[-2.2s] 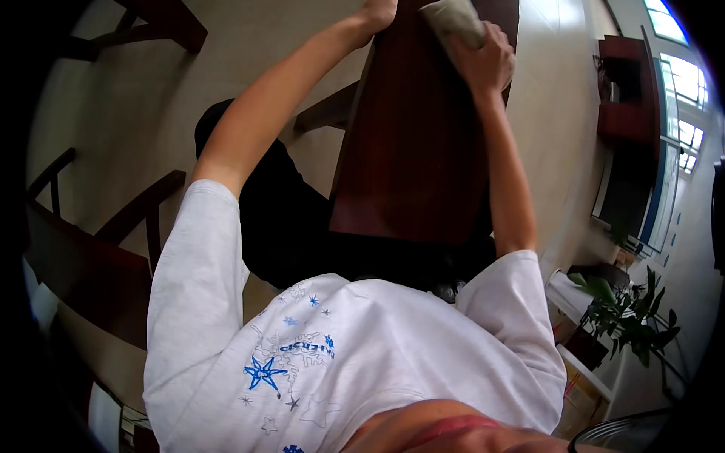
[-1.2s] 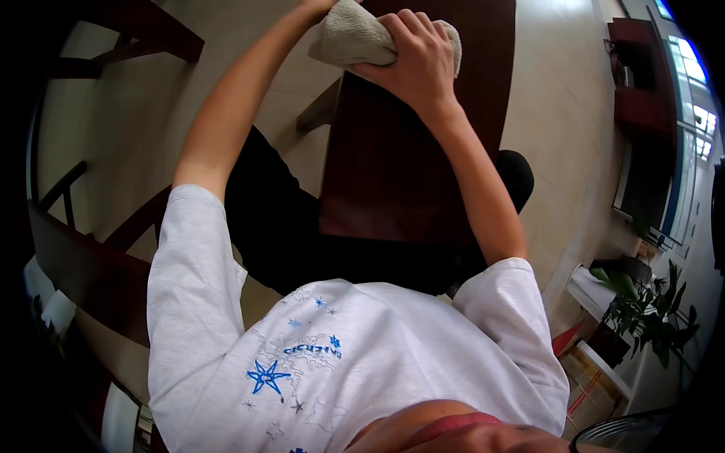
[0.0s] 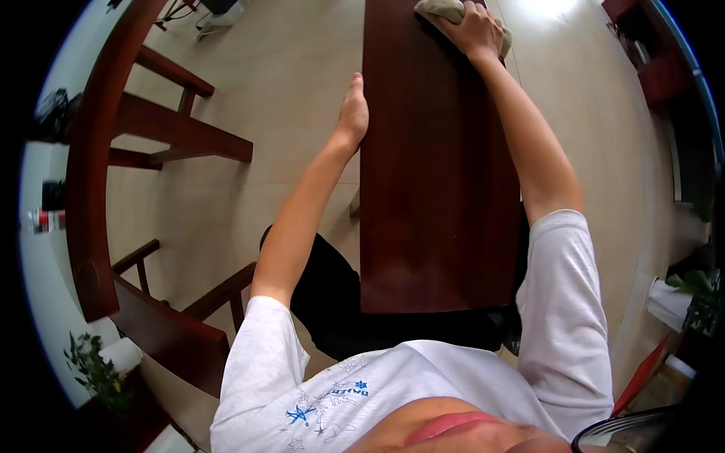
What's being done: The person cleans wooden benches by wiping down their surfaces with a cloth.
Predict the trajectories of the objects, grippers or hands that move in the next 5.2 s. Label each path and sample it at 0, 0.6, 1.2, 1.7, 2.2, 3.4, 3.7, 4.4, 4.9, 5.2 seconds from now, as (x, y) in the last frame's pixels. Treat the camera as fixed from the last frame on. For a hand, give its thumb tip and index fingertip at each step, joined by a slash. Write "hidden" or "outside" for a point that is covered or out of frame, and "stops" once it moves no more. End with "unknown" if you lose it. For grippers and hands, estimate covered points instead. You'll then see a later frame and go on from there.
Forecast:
folded beige cloth: (459, 18) (449, 20) (449, 21) (451, 20) (451, 20) (459, 34) (462, 33) (433, 231) (403, 61) (393, 44)
left hand: (354, 75)/(366, 79) (358, 77)/(360, 89) (339, 154)/(342, 132) (210, 342)/(184, 337) (228, 353)/(204, 336) stops
right hand: (438, 16)/(464, 9) (436, 20)/(461, 11) (435, 22)/(462, 13) (440, 24)/(463, 13) (438, 23)/(462, 12) (444, 36)/(469, 27) (443, 36)/(470, 26) (426, 253)/(427, 218) (393, 74)/(406, 47) (367, 54)/(396, 37)

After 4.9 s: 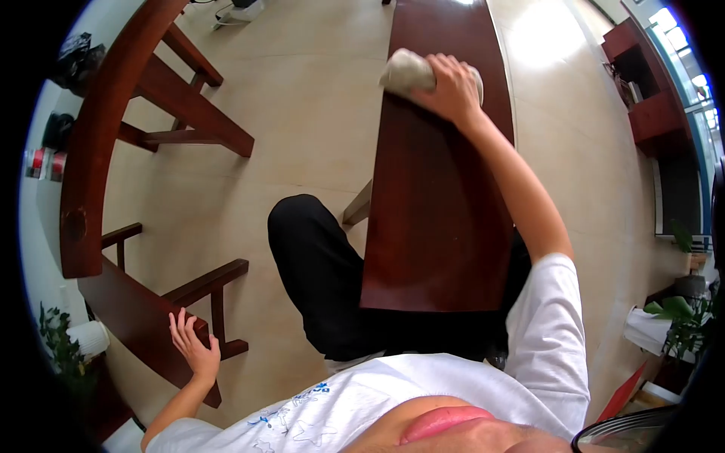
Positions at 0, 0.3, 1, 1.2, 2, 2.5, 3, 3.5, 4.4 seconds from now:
folded beige cloth: (424, 77) (416, 62) (401, 198) (392, 103) (366, 183) (367, 182) (376, 183) (443, 117) (490, 130)
right hand: (413, 87)/(428, 66) (392, 66)/(419, 56) (403, 218)/(398, 184) (391, 122)/(392, 92) (361, 206)/(364, 179) (362, 206)/(367, 178) (369, 212)/(371, 181) (421, 129)/(446, 110) (472, 126)/(495, 119)

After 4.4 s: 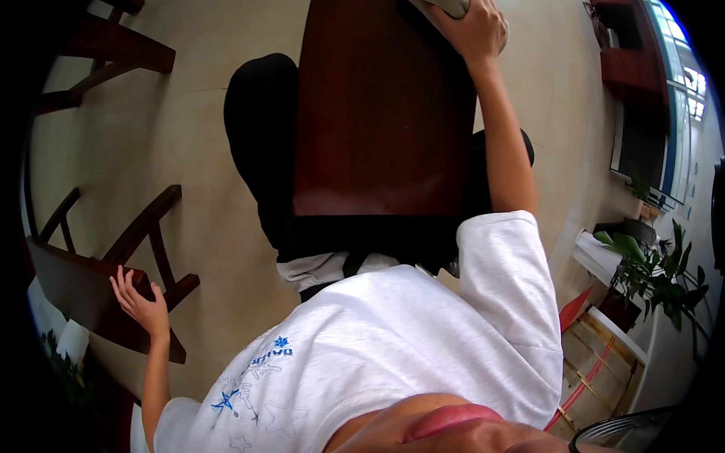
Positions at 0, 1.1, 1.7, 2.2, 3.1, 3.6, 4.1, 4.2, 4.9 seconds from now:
folded beige cloth: (455, 9) (343, 112) (319, 51) (350, 214) (401, 169) (399, 172) (401, 170) (402, 169) hidden
right hand: (433, 2)/outside (329, 140)/(352, 102) (290, 76)/(319, 45) (333, 230)/(351, 205) (383, 190)/(406, 160) (380, 193)/(406, 163) (386, 201)/(404, 159) (390, 203)/(403, 157) unknown

